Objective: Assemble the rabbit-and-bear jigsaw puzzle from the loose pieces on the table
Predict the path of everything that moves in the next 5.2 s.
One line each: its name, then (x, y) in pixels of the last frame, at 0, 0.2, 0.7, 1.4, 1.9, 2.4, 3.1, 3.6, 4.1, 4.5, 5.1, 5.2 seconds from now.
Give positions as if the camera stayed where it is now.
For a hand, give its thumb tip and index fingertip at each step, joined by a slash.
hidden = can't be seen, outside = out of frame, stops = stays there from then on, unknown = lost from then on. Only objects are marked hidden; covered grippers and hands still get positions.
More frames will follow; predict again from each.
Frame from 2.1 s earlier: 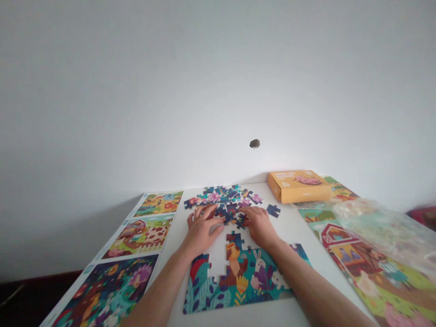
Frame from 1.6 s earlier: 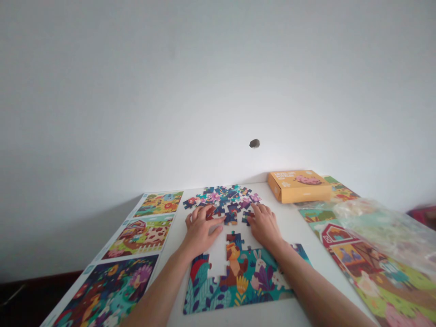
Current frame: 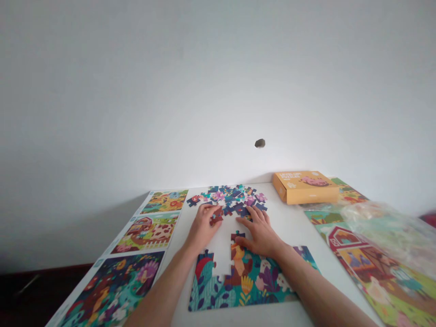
reddish-brown jigsaw piece with teal tab: (217, 219) (214, 218) (216, 218) (217, 221) (224, 221) (232, 229) (233, 224) (233, 232) (223, 261) (223, 260) (227, 239) (226, 241)
reddish-brown bear jigsaw piece: (216, 211) (215, 209) (222, 205) stops
left hand: (217, 219)/(219, 206) (213, 216)/(208, 210) (213, 218)/(216, 214) (220, 224)/(215, 214) (220, 217)/(222, 208) (227, 224)/(230, 219) (232, 228)/(233, 226) (230, 228)/(229, 239) (227, 235)/(222, 252) (227, 230)/(221, 247) (228, 231)/(224, 237) (228, 234)/(224, 241)
right hand: (236, 240)/(237, 220) (236, 240)/(237, 220) (236, 239)/(237, 220) (236, 239)/(237, 220) (237, 234)/(237, 217) (241, 225)/(236, 220) (243, 225)/(236, 212) (240, 228)/(236, 222) (232, 258)/(230, 253) (231, 255)/(227, 249) (234, 238)/(239, 244) (234, 239)/(236, 240)

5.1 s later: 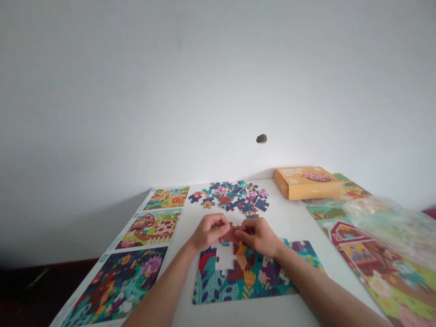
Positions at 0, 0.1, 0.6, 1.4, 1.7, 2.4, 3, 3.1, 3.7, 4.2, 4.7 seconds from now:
reddish-brown jigsaw piece with teal tab: (230, 234) (229, 236) (232, 228) (226, 255) (226, 258) stops
left hand: (230, 227)/(227, 232) (231, 230)/(226, 236) (227, 224)/(227, 228) (236, 243)/(234, 245) (237, 246)/(236, 247) (235, 246)/(236, 246) (235, 249)/(233, 249) (235, 247)/(231, 251) (231, 234)/(227, 246) (228, 228)/(223, 241) (228, 228)/(221, 241)
right hand: (236, 233)/(242, 239) (236, 234)/(238, 235) (239, 226)/(240, 226) (244, 232)/(246, 237) (244, 230)/(246, 236) (242, 245)/(237, 234) (241, 245)/(237, 234) (242, 245)/(237, 234) (235, 271)/(225, 257) (233, 274)/(223, 260) (235, 261)/(222, 266)

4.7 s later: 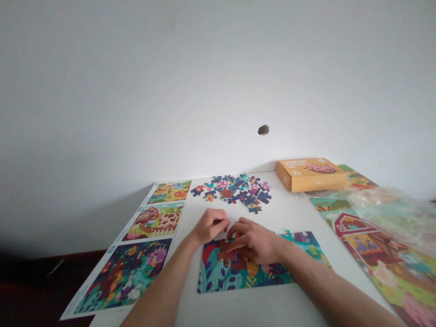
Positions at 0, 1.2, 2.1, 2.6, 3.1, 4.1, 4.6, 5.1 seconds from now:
reddish-brown jigsaw piece with teal tab: (228, 252) (229, 251) (229, 252) (229, 252) (229, 251) (255, 207) stops
reddish-brown bear jigsaw piece: (226, 193) (226, 193) (226, 193) (226, 193) (226, 193) (222, 201) stops
left hand: (230, 221)/(223, 233) (230, 225)/(224, 237) (237, 246)/(241, 218) (217, 198)/(219, 199) (212, 202)/(214, 194) (224, 207)/(218, 198) (217, 202)/(219, 200) (221, 208)/(218, 199)
right hand: (238, 252)/(225, 256) (249, 247)/(234, 250) (262, 215)/(251, 217) (262, 213)/(252, 218) (236, 247)/(231, 234) (260, 204)/(256, 200) (261, 204)/(260, 199) (259, 206)/(256, 206)

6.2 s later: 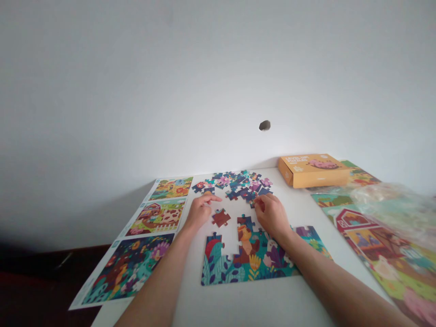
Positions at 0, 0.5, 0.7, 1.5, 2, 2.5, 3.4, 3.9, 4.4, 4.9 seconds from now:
reddish-brown bear jigsaw piece: (221, 218) (227, 215) (228, 218) (234, 215) (230, 237) (231, 241) stops
left hand: (209, 211)/(221, 201) (228, 218)/(230, 208) (231, 223)/(228, 211) (234, 212)/(232, 205) (233, 219)/(234, 221) (235, 232)/(234, 232) (234, 232)/(233, 234) (230, 224)/(234, 227) (231, 227)/(233, 230) (233, 232)/(231, 237)
right hand: (260, 204)/(256, 205) (259, 204)/(255, 205) (259, 205)/(255, 205) (241, 220)/(241, 223) (239, 238)/(243, 241) (239, 243)/(243, 240) (241, 235)/(240, 232) (240, 249)/(231, 245) (242, 246)/(231, 245) (246, 242)/(236, 248)

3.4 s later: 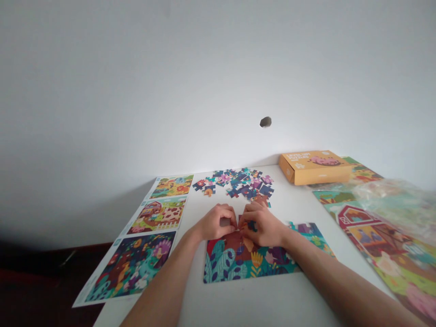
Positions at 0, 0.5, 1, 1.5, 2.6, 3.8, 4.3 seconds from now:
left hand: (236, 230)/(234, 231) (232, 222)/(236, 225) (232, 225)/(235, 227) (234, 229)/(232, 234) (231, 214)/(232, 217) (242, 230)/(243, 214) (242, 230)/(243, 214)
right hand: (243, 233)/(242, 230) (242, 247)/(232, 242) (243, 243)/(233, 242) (248, 239)/(238, 246) (256, 237)/(238, 239) (261, 206)/(257, 193) (261, 198)/(255, 192)

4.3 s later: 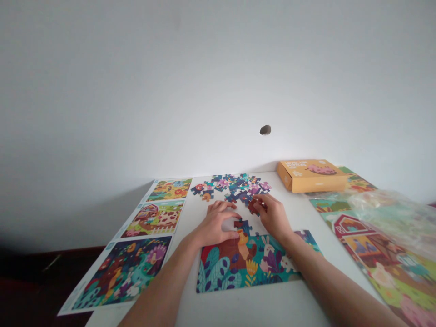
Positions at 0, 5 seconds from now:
reddish-brown jigsaw piece with teal tab: (255, 206) (257, 194)

